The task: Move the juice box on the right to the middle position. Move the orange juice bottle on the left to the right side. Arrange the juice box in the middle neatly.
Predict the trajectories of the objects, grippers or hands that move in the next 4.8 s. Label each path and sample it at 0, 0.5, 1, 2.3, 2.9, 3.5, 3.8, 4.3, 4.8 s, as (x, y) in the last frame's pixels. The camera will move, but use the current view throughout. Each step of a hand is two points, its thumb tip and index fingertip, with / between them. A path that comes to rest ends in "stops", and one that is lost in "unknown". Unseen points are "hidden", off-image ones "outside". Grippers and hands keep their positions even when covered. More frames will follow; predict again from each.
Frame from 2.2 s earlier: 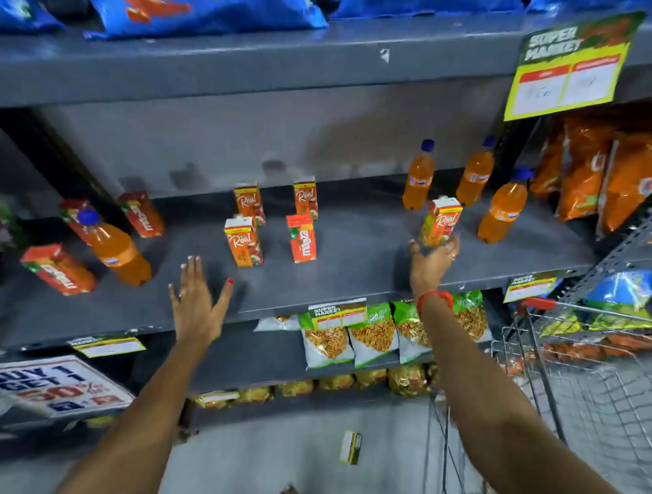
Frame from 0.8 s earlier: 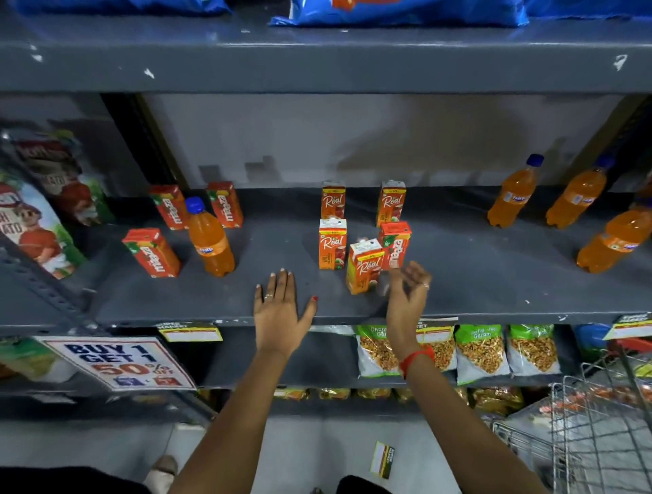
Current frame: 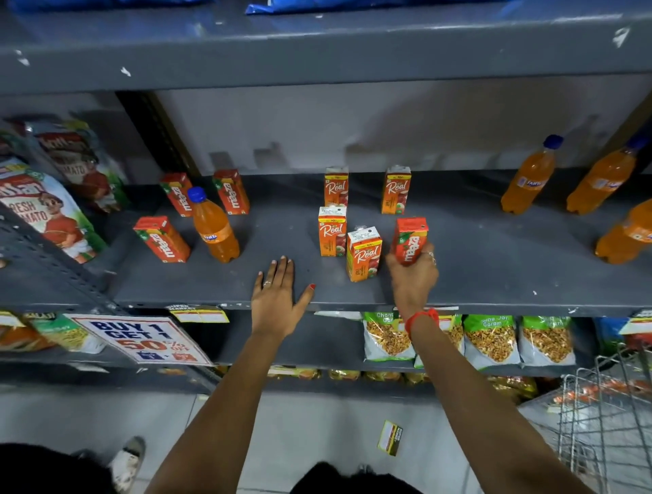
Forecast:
orange Real juice box: (364, 255) (364, 255) (364, 255) (364, 255) (364, 255) (364, 255) (364, 255) (364, 255) (397, 234)
red Maaza juice box: (410, 240) (319, 276) (286, 223) stops
orange Fanta bottle with blue cap: (214, 227) (214, 227) (214, 227) (307, 269) (500, 239) (552, 222) (554, 223) (551, 231) (551, 231)
left hand: (309, 286)/(287, 259) (237, 289)/(216, 272) (223, 286)/(200, 266) (271, 290)/(254, 267) (326, 282)/(304, 259) stops
right hand: (388, 253)/(410, 244) (302, 287)/(320, 274) (272, 235)/(288, 232) (281, 289)/(302, 262) (475, 252)/(503, 244) (530, 237)/(569, 225) (532, 240)/(568, 221) (371, 274)/(384, 236) (389, 242)/(412, 224)

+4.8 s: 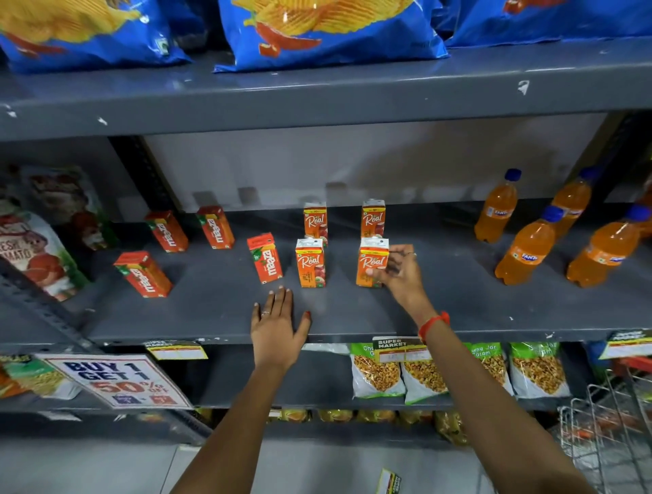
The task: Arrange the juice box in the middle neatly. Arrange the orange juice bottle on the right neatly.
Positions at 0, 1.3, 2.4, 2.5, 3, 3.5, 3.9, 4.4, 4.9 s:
red Maaza juice box: (265, 258) (265, 258) (203, 265) (200, 266) (205, 268) (203, 269) (198, 272) stops
left hand: (305, 312)/(285, 291) (188, 324)/(178, 302) (177, 326)/(167, 308) (177, 325)/(166, 307) (176, 291)/(177, 273) (163, 274)/(194, 267) (172, 298)/(173, 291) (356, 273)/(348, 264) (362, 273)/(367, 265)
right hand: (366, 271)/(386, 252) (241, 278)/(270, 245) (184, 275)/(206, 263) (180, 275)/(205, 263) (196, 290)/(213, 267) (203, 305)/(208, 268) (257, 319)/(252, 293) (385, 287)/(402, 268) (388, 283)/(387, 260)

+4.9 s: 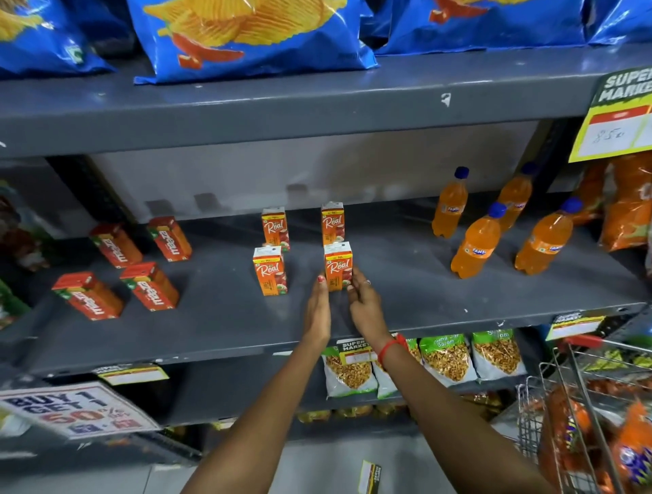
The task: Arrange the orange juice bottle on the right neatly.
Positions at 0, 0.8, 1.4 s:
left hand: (322, 278)/(328, 269) (357, 289)/(354, 274) (458, 237)/(472, 234)
right hand: (349, 286)/(347, 263) (445, 303)/(455, 277) (477, 282)/(484, 251)

